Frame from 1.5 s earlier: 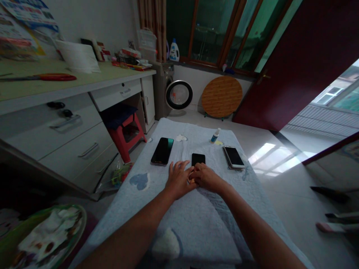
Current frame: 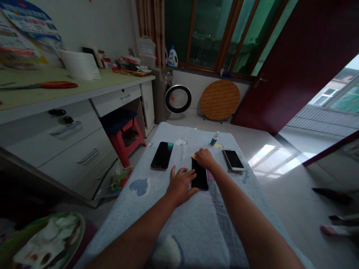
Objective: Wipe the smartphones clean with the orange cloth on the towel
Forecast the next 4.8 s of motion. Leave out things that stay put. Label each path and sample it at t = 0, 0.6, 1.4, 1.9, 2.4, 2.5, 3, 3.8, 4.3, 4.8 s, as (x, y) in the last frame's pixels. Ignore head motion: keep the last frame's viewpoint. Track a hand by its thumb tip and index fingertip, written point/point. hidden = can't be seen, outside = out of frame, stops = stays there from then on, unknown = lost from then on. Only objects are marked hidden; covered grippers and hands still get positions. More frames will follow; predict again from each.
small orange cloth: (194, 157) (206, 168) (210, 188) (193, 186) (205, 187) (202, 187) (207, 188) (201, 165) (194, 160) (201, 184)
left hand: (198, 190)/(198, 175) (199, 189)/(198, 175) (194, 182)/(198, 176) (191, 180)/(198, 176) (189, 180)/(199, 176) (190, 180)/(199, 176) (190, 180)/(199, 176) (198, 190)/(199, 176) (196, 187)/(195, 169) (197, 189)/(195, 173)
right hand: (196, 156)/(195, 157) (208, 169)/(207, 170) (212, 192)/(209, 192) (195, 186)/(194, 188) (208, 190)/(205, 189) (204, 188)/(202, 188) (211, 191)/(208, 189) (203, 166)/(201, 167) (196, 163)/(194, 163) (205, 185)/(201, 186)

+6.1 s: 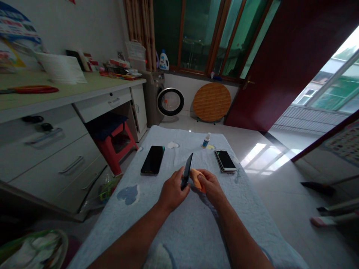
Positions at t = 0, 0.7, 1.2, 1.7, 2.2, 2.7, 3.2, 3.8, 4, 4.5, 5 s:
small orange cloth: (196, 179) (197, 173) (192, 174) (188, 188) (192, 165) (186, 173) (192, 169) (182, 166) (186, 161) (184, 161) (192, 165)
smartphone with blue back: (187, 171) (190, 176) stops
left hand: (187, 184)/(187, 168) (191, 193)/(187, 173) (190, 197)/(185, 181) (191, 195)/(187, 177) stops
right hand: (197, 176)/(194, 172) (199, 176)/(195, 170) (193, 179)/(190, 176) (191, 190)/(187, 192) (193, 165)/(191, 167) (187, 174)/(183, 176) (193, 170)/(190, 171) (182, 165)/(181, 166) (187, 162)/(185, 163) (185, 161)/(184, 163) (193, 165)/(191, 166)

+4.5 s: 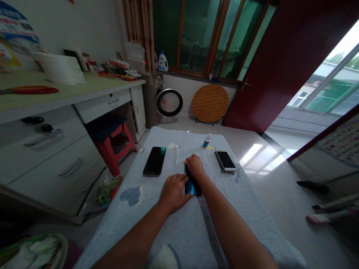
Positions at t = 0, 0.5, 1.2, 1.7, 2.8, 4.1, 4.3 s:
small orange cloth: (185, 161) (194, 165) (195, 166) (182, 163) (186, 187) (189, 162) (186, 161)
left hand: (192, 195)/(190, 179) (191, 195)/(190, 178) (192, 196)/(190, 178) (192, 195)/(190, 179) (189, 192)/(184, 167) (191, 195)/(191, 177) (191, 195)/(191, 177)
right hand: (186, 161)/(186, 164) (195, 165)/(192, 166) (196, 166)/(193, 167) (183, 162)/(183, 164) (187, 187)/(183, 190) (190, 163)/(188, 163) (188, 160)/(187, 160)

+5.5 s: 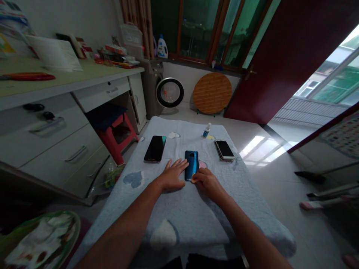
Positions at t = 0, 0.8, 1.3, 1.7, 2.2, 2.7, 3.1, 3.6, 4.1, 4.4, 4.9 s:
small orange cloth: (194, 179) (198, 180) (198, 164) (196, 153) (197, 176) (196, 154) (192, 149) (188, 150) (189, 149) (183, 150) (182, 157)
left hand: (181, 184)/(189, 164) (189, 181)/(189, 164) stops
right hand: (195, 180)/(192, 183) (201, 180)/(197, 181) (198, 164)/(196, 164) (196, 152)/(196, 153) (198, 176)/(195, 176) (196, 151)/(196, 153) (192, 150)/(191, 151) (190, 149)/(188, 151) (190, 149)/(189, 151) (185, 149)/(183, 150) (183, 157)/(183, 158)

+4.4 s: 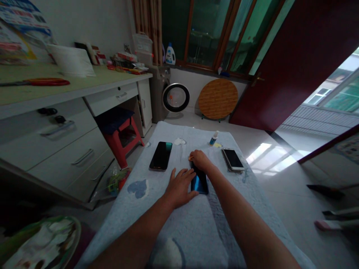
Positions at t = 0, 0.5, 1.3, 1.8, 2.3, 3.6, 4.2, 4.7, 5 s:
small orange cloth: (190, 158) (189, 165) (189, 188) (190, 186) (191, 177) hidden (196, 157) (197, 158) (205, 162)
left hand: (197, 193)/(197, 174) (199, 194)/(196, 177) (192, 193)/(198, 174) (189, 186)/(197, 172) (199, 195)/(194, 170) (198, 192)/(204, 187) stops
right hand: (192, 157)/(190, 158) (190, 166)/(189, 167) (191, 191)/(189, 194) (192, 188)/(189, 190) (194, 175)/(192, 177) unknown

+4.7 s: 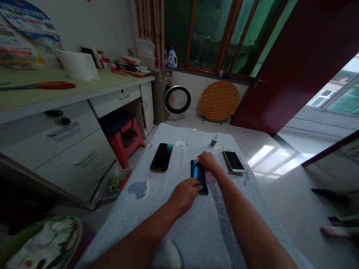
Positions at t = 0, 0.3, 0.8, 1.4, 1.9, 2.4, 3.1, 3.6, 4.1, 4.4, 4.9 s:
small orange cloth: (197, 159) (205, 163) (208, 189) (203, 160) (188, 159) (196, 167) (188, 160) (190, 159) (191, 158) (202, 159) (194, 170)
left hand: (198, 192)/(204, 189) (198, 193)/(204, 190) (197, 193)/(204, 189) (196, 193)/(204, 189) (196, 193)/(204, 188) (197, 192)/(204, 191) (199, 194)/(204, 189) (199, 194)/(204, 189) (198, 193)/(203, 190) (198, 194)/(203, 190) (190, 184)/(197, 171)
right hand: (199, 159)/(198, 159) (206, 163)/(205, 164) (209, 189)/(207, 192) (203, 159)/(203, 161) (190, 159)/(189, 160) (197, 167)/(195, 169) (190, 161)/(189, 163) (189, 177)/(189, 179) (192, 158)/(192, 159) (202, 159)/(201, 160) (197, 173)/(193, 174)

